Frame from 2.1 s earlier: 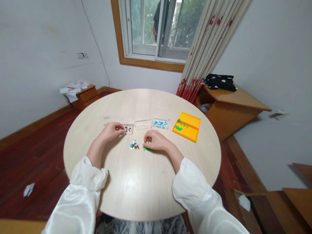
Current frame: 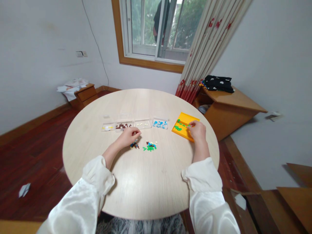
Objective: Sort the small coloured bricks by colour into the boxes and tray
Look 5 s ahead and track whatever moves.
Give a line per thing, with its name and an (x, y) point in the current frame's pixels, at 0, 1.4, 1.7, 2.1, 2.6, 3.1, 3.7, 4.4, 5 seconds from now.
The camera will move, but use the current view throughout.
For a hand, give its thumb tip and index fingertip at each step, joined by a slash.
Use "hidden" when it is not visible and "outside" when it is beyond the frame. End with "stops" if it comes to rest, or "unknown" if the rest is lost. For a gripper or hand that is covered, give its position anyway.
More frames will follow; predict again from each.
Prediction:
small cream brick: (156, 142) (156, 142) (156, 142) (156, 142) (155, 142) (152, 129) (146, 131) (144, 130) (142, 127)
left hand: (140, 133)/(140, 136) (138, 134)/(139, 137) (138, 134)/(138, 137) (137, 134)/(138, 137) (138, 131)/(134, 137) (139, 132)/(136, 137) (145, 133)/(145, 132) (143, 131)/(143, 132) (141, 130)/(142, 128)
right hand: (188, 127)/(188, 125) (192, 129)/(190, 128) (192, 127)/(190, 126) (161, 136)/(159, 136) (157, 143)/(154, 143) (153, 128)/(152, 129) (147, 130)/(149, 133) (147, 129)/(145, 130) (146, 129)/(143, 126)

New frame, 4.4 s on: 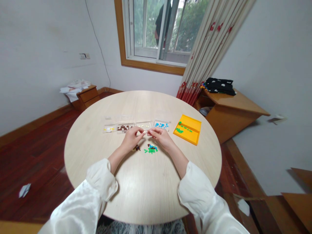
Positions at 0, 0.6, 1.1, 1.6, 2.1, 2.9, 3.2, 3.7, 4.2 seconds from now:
left hand: (144, 133)/(144, 134) (143, 132)/(143, 130) (141, 130)/(142, 129) (144, 137)/(142, 141) stops
right hand: (149, 131)/(147, 132) (148, 131)/(145, 128) (149, 132)/(146, 126) (150, 144)/(148, 145) (151, 144)/(149, 146) (149, 147)/(146, 149) (150, 147)/(146, 147) (150, 147)/(147, 148) (150, 145)/(146, 145)

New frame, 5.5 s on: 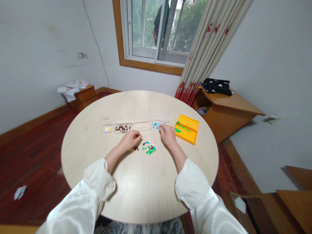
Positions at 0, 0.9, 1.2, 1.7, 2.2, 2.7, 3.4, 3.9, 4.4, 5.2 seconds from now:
small light blue brick: (147, 142) (147, 142) (147, 142) (147, 142) (147, 142) (148, 141) (146, 137) (145, 135) (159, 125) (160, 127)
right hand: (161, 128)/(158, 127) (159, 130)/(156, 129) (158, 130)/(155, 130) (162, 131)/(155, 131) (159, 131)/(154, 132) (148, 143)/(147, 142) (146, 137)/(144, 137) (145, 137)/(144, 135) (159, 127)/(157, 126) (162, 128)/(159, 127)

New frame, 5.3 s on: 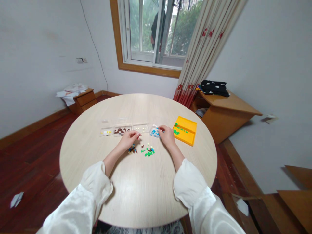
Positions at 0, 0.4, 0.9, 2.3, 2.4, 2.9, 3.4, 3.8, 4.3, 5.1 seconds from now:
small cream brick: (148, 144) (148, 144) (148, 144) (149, 143) (149, 144) (144, 138) (144, 137) (142, 135) (141, 133) hidden
left hand: (140, 134)/(141, 137) (141, 134)/(141, 137) (140, 134)/(141, 137) (139, 133)/(138, 136) (139, 133)/(138, 136) (144, 139)/(144, 139) (144, 138)/(144, 139) (140, 135)/(140, 136) (140, 134)/(140, 135) (133, 128)/(134, 130)
right hand: (160, 130)/(157, 129) (159, 131)/(156, 129) (159, 131)/(156, 130) (152, 143)/(148, 145) (151, 143)/(149, 145) (145, 138)/(144, 141) (145, 138)/(143, 140) (144, 137)/(141, 137) (143, 138)/(138, 135) (140, 139)/(138, 128)

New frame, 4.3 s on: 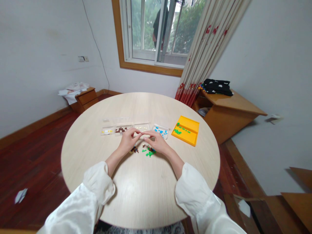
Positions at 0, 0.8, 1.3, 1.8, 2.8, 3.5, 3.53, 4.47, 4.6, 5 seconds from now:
small brown brick: hidden hidden hidden (144, 145) (144, 136) (144, 136) (144, 136) (127, 127) (127, 127) hidden
left hand: (141, 134)/(141, 135) (133, 128)/(135, 130) (133, 129)/(135, 130) (136, 131)/(137, 133) (144, 137)/(144, 138) (142, 137)/(144, 137) (142, 137)/(144, 137) (126, 126)/(128, 126) (126, 126)/(128, 126) (128, 125)/(126, 133)
right hand: (144, 138)/(139, 135) (141, 139)/(139, 128) (147, 138)/(143, 138) (146, 145)/(143, 147) (144, 138)/(144, 139) (146, 138)/(144, 139) (146, 138)/(144, 139) (147, 140)/(144, 141) (147, 139)/(143, 140) (143, 145)/(141, 146)

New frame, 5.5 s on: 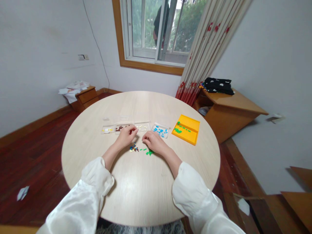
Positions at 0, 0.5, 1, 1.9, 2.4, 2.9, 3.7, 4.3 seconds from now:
small brown brick: (143, 141) (145, 134) (144, 133) (121, 124) (120, 124) hidden hidden hidden
small dark brown brick: hidden (147, 144) (147, 144) (147, 144) (147, 144) (147, 144) (147, 144) (146, 135)
left hand: (138, 131)/(137, 134) (144, 137)/(145, 136) (143, 135)/(144, 135) (120, 124)/(121, 125) (119, 123)/(120, 124) (120, 123)/(120, 126) (128, 125)/(125, 132) (143, 137)/(142, 136)
right hand: (144, 140)/(143, 142) (146, 135)/(145, 136) (145, 133)/(143, 135) (146, 134)/(143, 136) (146, 136)/(143, 137) (148, 138)/(143, 138) (148, 144)/(147, 146) (146, 135)/(144, 137)

